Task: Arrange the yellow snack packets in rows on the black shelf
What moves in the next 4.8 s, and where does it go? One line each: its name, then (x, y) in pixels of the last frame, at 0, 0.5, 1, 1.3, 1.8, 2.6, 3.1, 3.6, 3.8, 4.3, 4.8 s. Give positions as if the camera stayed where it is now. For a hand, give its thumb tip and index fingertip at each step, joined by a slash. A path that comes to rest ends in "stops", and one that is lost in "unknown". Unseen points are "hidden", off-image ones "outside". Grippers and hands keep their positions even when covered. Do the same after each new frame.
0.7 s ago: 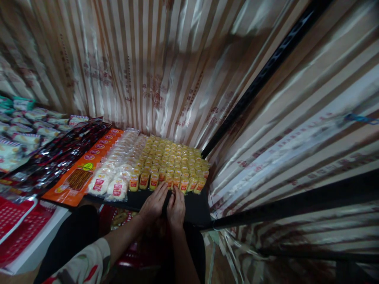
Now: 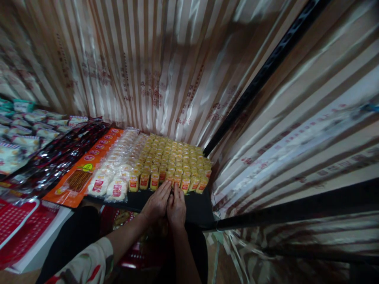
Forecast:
left hand: (169, 198)/(172, 187) (169, 198)/(173, 186) (166, 199)/(171, 191) (152, 204)/(159, 193) (154, 197)/(161, 184) (155, 195)/(162, 182) (155, 196)/(163, 184) (139, 208)/(147, 196) (136, 205)/(144, 192) (136, 196)/(143, 184) (139, 198)/(146, 185)
right hand: (173, 195)/(175, 184) (172, 195)/(174, 182) (173, 195)/(173, 182) (172, 195)/(174, 182) (172, 195)/(174, 182) (171, 195)/(173, 182) (172, 196)/(170, 186) (159, 197)/(156, 188) (147, 191)/(145, 180) (145, 186)/(150, 170) (148, 184)/(149, 176)

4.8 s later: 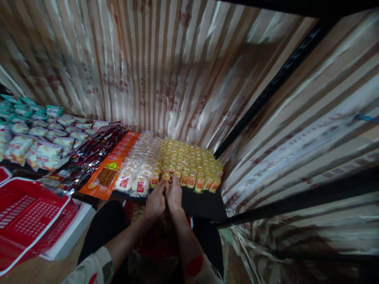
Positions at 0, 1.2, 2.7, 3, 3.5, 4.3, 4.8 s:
yellow snack packet with red label: (166, 177) (163, 179) (158, 177) (164, 181) (162, 179) (164, 174) (163, 174)
left hand: (161, 195)/(166, 183) (168, 188)/(169, 177) (157, 182)/(155, 171) (160, 184)/(159, 175) (164, 182)/(160, 175) (165, 178)/(161, 169) (166, 179)/(163, 170)
right hand: (169, 182)/(168, 175) (177, 188)/(176, 176) stops

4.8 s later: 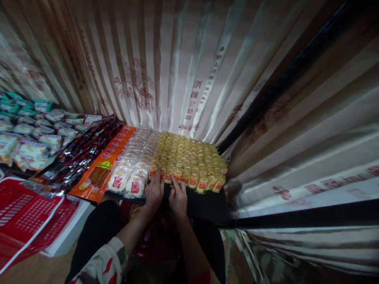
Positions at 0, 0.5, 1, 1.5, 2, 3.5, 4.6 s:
left hand: (163, 179)/(160, 168) (163, 179)/(160, 169) (163, 179)/(162, 172) (164, 180)/(163, 174) (164, 181)/(162, 174) (166, 217)/(170, 212) (176, 239)/(184, 234)
right hand: (175, 189)/(172, 176) (176, 189)/(173, 176) (182, 189)/(179, 180) (199, 189)/(207, 179) (217, 189)/(226, 183) (216, 203)/(220, 194) (185, 224)/(182, 214)

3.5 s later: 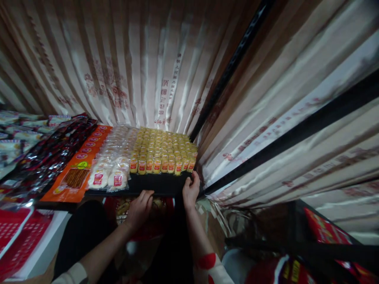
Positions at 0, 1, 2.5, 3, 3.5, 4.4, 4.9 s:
yellow snack packet with red label: hidden hidden hidden hidden (136, 212) (156, 210) (164, 197)
left hand: (150, 198)/(154, 194) (161, 214)/(168, 209) (139, 215)/(136, 214) (129, 221)/(128, 218) (135, 211)/(135, 210) (157, 206)/(156, 207) (160, 196)/(165, 194)
right hand: (190, 179)/(193, 172) (168, 201)/(164, 194) unknown

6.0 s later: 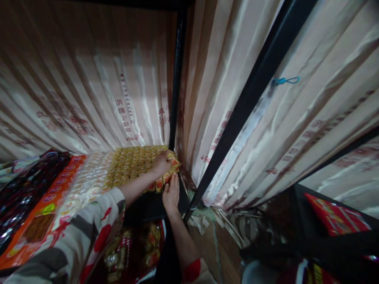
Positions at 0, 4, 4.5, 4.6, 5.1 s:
yellow snack packet with red label: (174, 162) (176, 170) stops
yellow snack packet with red label: hidden (128, 239) (127, 250) (128, 241) (141, 228)
left hand: (170, 161)/(173, 154) (125, 243)/(124, 243) (121, 250)/(124, 239) (122, 247)/(123, 240) (138, 234)/(136, 230)
right hand: (168, 185)/(173, 174) (129, 244)/(128, 238) (128, 234)/(128, 235) (136, 223)/(130, 230) (149, 220)/(147, 221)

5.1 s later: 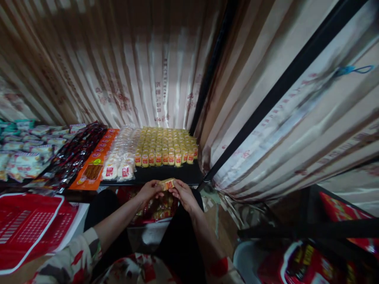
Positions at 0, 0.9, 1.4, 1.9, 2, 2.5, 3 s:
yellow snack packet with red label: (167, 185) (194, 151) (198, 153) (197, 153) (198, 153) (198, 151) (197, 157)
left hand: (165, 187)/(163, 185) (195, 148)/(196, 142) (199, 151)/(204, 148) (198, 153)/(200, 153) (198, 153)/(200, 154) (197, 151)/(199, 152) (187, 166)/(192, 165)
right hand: (173, 181)/(171, 182) (187, 169)/(191, 158) (185, 169)/(186, 159) (192, 167)/(197, 159) (191, 167)/(196, 159) (189, 166)/(192, 158) (192, 165)/(193, 160)

